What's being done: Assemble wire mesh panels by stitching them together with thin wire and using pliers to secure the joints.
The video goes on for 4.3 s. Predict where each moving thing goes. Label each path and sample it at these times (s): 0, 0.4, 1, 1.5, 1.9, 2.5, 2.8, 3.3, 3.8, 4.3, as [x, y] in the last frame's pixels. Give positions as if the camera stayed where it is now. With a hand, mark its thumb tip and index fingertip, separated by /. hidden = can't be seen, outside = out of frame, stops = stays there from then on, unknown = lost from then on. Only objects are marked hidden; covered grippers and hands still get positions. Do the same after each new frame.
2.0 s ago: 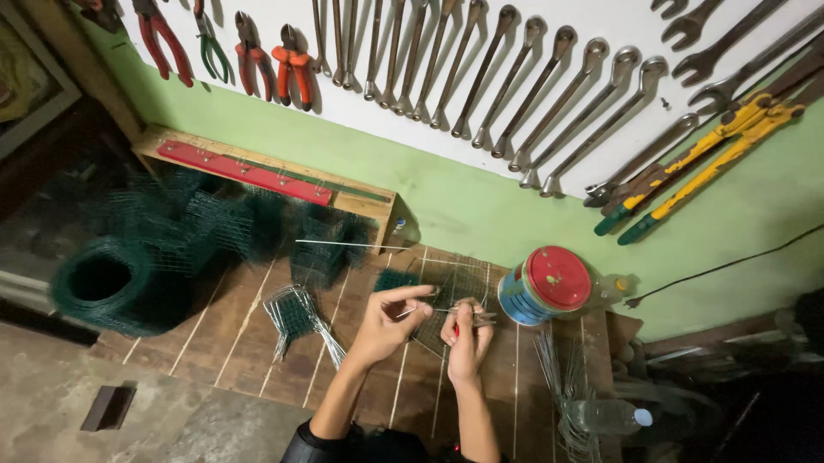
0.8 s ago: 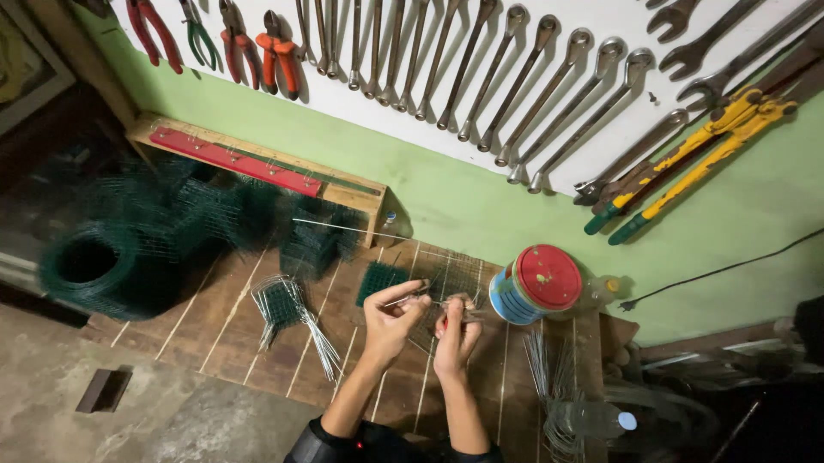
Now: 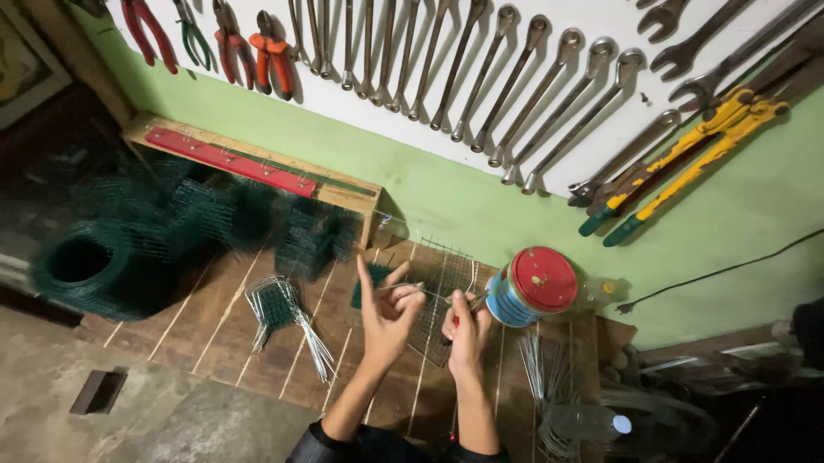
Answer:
red-handled long-nose pliers: [467, 311] [473, 305] [455, 314] [454, 314] [451, 310] [426, 299] [407, 292] [422, 285] [439, 278] [439, 299]
bent thin silver wire: [463, 261] [465, 257] [450, 263] [448, 266] [447, 263] [426, 255] [414, 248] [396, 277] [416, 296] [382, 284]
wire mesh panel: [440, 278] [445, 274] [431, 279] [430, 279] [426, 278] [401, 267] [390, 265] [386, 267] [401, 286] [400, 260]
left hand: [419, 298]/[358, 257] [431, 303]/[427, 276] [419, 296]/[413, 287] [417, 300]/[411, 283] [414, 299]/[411, 277] [390, 296]/[381, 260] [377, 280]/[364, 250] [365, 278]/[355, 245] [360, 310]/[370, 261] [352, 285]/[338, 247]
right hand: [458, 293]/[457, 308] [466, 290]/[462, 303] [443, 298]/[437, 311] [441, 296]/[433, 306] [439, 293]/[434, 306] [413, 283]/[409, 298] [394, 276]/[391, 292] [412, 276]/[405, 272] [414, 266]/[412, 262] [425, 278]/[431, 286]

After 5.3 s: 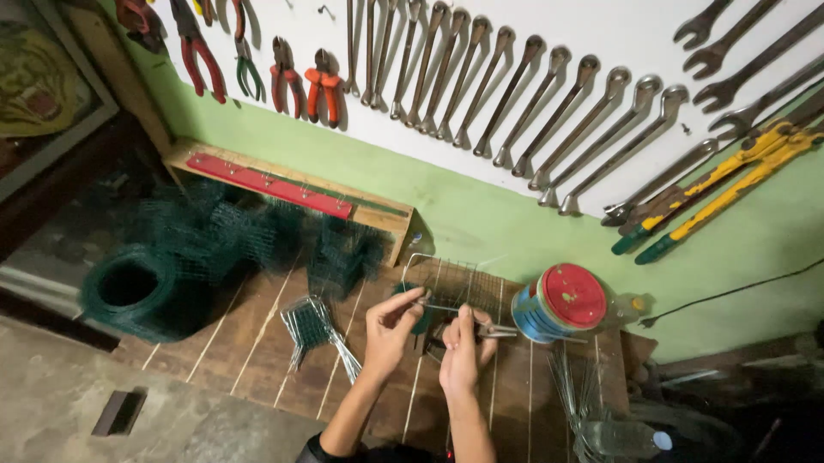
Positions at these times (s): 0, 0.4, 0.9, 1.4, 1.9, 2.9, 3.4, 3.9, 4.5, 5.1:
red-handled long-nose pliers: [476, 332] [475, 333] [468, 337] [470, 339] [481, 333] [506, 334] [510, 338] stops
bent thin silver wire: [435, 306] [436, 308] [434, 312] [437, 314] [448, 311] [473, 310] [477, 312] stops
wire mesh panel: [449, 286] [450, 285] [443, 289] [447, 291] [458, 287] [480, 286] stops
left hand: [418, 308]/[422, 292] [429, 315]/[424, 283] [423, 311]/[417, 291] [421, 313]/[417, 290] [445, 319]/[439, 288] [473, 319]/[468, 289] [473, 313]/[472, 291] [485, 326]/[482, 292] stops
right hand: [466, 311]/[467, 314] [465, 311]/[464, 315] [456, 316]/[456, 320] [459, 317]/[459, 323] [472, 312]/[468, 321] [495, 313]/[491, 321] [495, 317]/[494, 324] stops

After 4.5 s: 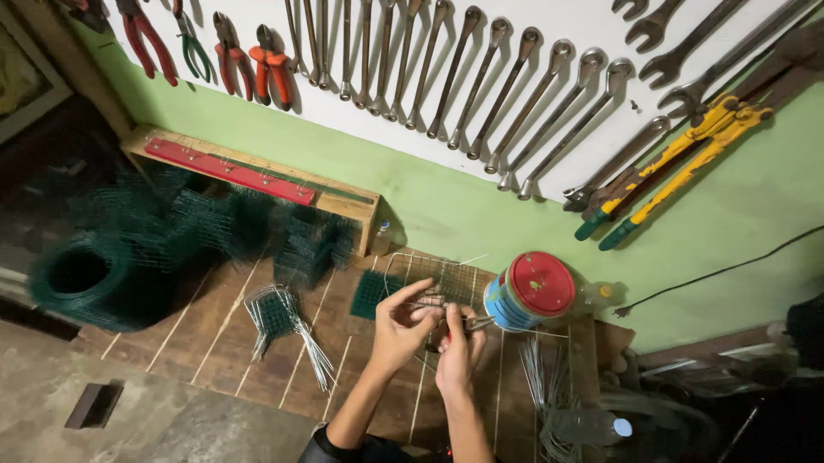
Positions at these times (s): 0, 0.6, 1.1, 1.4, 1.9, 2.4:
red-handled long-nose pliers: [465, 325] [468, 326] [475, 324] [479, 315] [483, 310] [462, 324]
bent thin silver wire: [431, 305] [438, 302] [438, 300] [445, 293] [441, 296] [380, 274]
wire mesh panel: [434, 282] [437, 279] [443, 285] [446, 275] [442, 276] [371, 259]
left hand: [436, 314]/[432, 282] [439, 310]/[439, 283] [422, 290]/[405, 257] [433, 294]/[421, 259] [423, 290]/[414, 254] [354, 273]/[336, 244]
right hand: [455, 307]/[450, 317] [457, 306]/[452, 316] [467, 301]/[464, 311] [473, 293]/[469, 303] [472, 294]/[472, 306] [453, 318]/[455, 309]

